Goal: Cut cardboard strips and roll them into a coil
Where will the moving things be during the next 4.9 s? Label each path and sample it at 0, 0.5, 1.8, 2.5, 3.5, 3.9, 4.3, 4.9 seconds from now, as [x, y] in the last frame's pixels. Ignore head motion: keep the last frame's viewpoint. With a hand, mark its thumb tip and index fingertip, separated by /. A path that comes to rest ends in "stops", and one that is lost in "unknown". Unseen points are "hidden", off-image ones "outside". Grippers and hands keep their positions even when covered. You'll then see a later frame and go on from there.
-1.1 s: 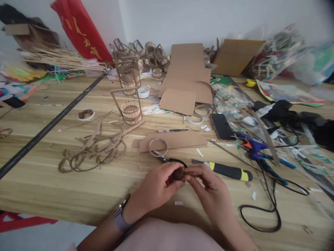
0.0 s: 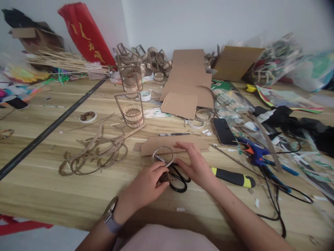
brown rolled cardboard coil: [163, 177] [164, 173] [172, 173] [178, 177] [179, 184] [180, 183] [181, 179] [181, 179]
small white tape strip: hidden hidden [196, 159] [185, 172] hidden hidden hidden hidden
left hand: [165, 181]/[170, 173] [162, 176]/[167, 167] [172, 179]/[177, 169] [185, 186]/[184, 170] [178, 189]/[175, 190] [175, 186]/[177, 190] [178, 186]/[183, 184] [182, 179]/[181, 173]
right hand: [176, 158]/[171, 145] [186, 161]/[186, 149] [199, 160]/[202, 150] [188, 173]/[189, 157] [188, 180]/[197, 160] [185, 181]/[188, 163] [181, 178]/[185, 168] [187, 180]/[193, 172]

